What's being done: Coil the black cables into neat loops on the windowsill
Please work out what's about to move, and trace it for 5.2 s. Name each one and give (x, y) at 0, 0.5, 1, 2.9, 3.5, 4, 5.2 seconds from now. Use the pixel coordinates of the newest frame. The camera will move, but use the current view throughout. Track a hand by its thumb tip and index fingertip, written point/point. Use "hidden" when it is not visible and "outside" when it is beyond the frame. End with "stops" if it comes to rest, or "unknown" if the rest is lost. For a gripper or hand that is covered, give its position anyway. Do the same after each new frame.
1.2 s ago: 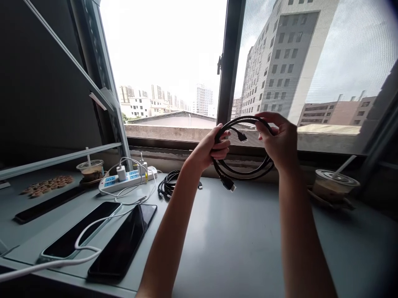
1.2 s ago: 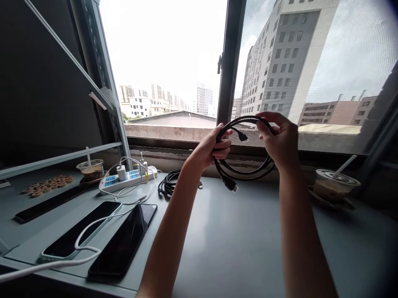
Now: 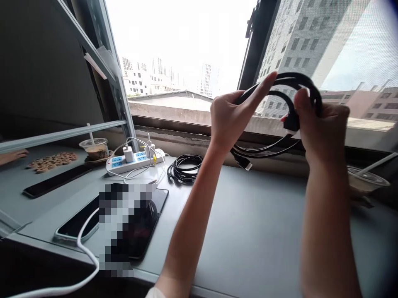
black HDMI cable: (275, 114) (273, 105) (275, 92) (239, 176) stops
black HDMI cable: hidden hidden hidden hidden (190, 166) (190, 166) (191, 141)
left hand: (262, 81)/(251, 118) (247, 79)/(220, 116) (230, 84)/(222, 110) (224, 161)/(220, 162) (205, 148)/(202, 150) (199, 158)/(196, 162) (189, 114)/(194, 122)
right hand: (299, 92)/(291, 120) (303, 88)/(288, 132) (268, 105)/(265, 98) unknown

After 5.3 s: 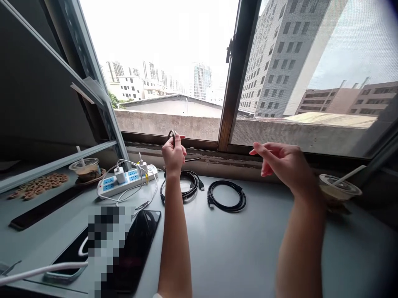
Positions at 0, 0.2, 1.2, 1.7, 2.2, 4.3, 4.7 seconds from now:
black HDMI cable: (177, 156) (178, 147) (237, 143) (243, 155) (270, 167) (285, 186) (277, 167)
left hand: (179, 134)/(187, 139) (186, 127)/(198, 128) unknown
right hand: (253, 147)/(253, 158) (224, 165)/(232, 181) (307, 131)/(299, 144) unknown

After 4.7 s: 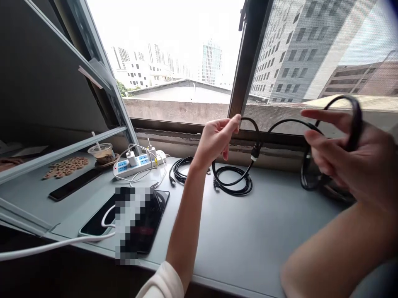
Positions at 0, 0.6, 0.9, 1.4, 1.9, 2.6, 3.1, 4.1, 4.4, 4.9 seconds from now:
black HDMI cable: (286, 145) (266, 140) (257, 140) (254, 171) (244, 164) (221, 158) (226, 159) (227, 158) (239, 153) (248, 148)
left hand: (241, 117)/(237, 139) (189, 109)/(197, 116) (221, 103)/(226, 123) (255, 102)/(259, 148) (273, 112)/(259, 156) (214, 103)/(222, 141) (205, 104)/(223, 129) (232, 100)/(232, 145) (239, 115)/(236, 148) (188, 110)/(190, 134)
right hand: (298, 132)/(297, 116) (302, 114)/(297, 118) (299, 107)/(290, 112) (275, 129)/(267, 120) (266, 127)/(255, 151) (233, 144)/(226, 117) (248, 131)/(237, 135) (260, 131)/(247, 124) (253, 134)/(246, 124) (279, 114)/(275, 107)

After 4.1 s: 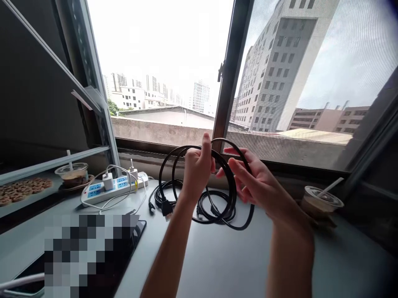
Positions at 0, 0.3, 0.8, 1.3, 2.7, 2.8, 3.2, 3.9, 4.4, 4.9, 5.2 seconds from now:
black HDMI cable: (205, 184) (217, 179) (225, 174) (222, 180) (259, 163) (246, 167) (232, 154) (235, 154) (212, 144) (233, 167) (240, 164)
left hand: (210, 134)/(211, 172) (217, 145)/(214, 174) (174, 139)/(173, 160) (193, 131)/(200, 168) (223, 152)/(222, 170) (216, 150)/(211, 166) (208, 151)/(199, 164) (199, 139)/(184, 156) (182, 139)/(155, 163) (212, 161)/(211, 174) (224, 172)/(226, 191)
right hand: (230, 161)/(223, 154) (226, 163)/(223, 153) (247, 147)/(246, 140) (250, 146)/(240, 140) unknown

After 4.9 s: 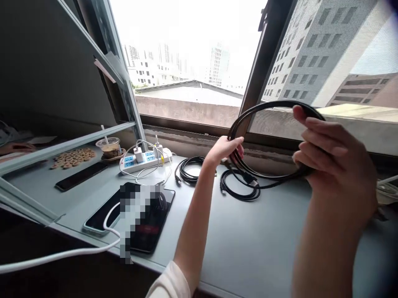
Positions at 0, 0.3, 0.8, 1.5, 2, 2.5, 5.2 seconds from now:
black HDMI cable: (277, 143) (288, 139) (291, 124) (301, 117) (307, 122) (312, 135) hidden
left hand: (245, 136)/(244, 151) (258, 149)/(258, 169) (267, 137)/(269, 147) (256, 99)/(273, 106) (256, 89)/(257, 114) (287, 89)/(270, 127) unknown
right hand: (302, 123)/(289, 113) (303, 119)/(297, 114) (331, 122)/(327, 108) (351, 100)/(340, 104) (343, 108)/(374, 86) (357, 106)/(372, 93) unknown

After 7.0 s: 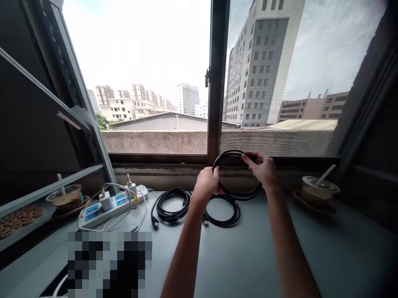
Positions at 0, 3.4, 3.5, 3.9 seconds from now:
black HDMI cable: (238, 175) (222, 208) stops
black HDMI cable: (172, 204) hidden (169, 200) (171, 184)

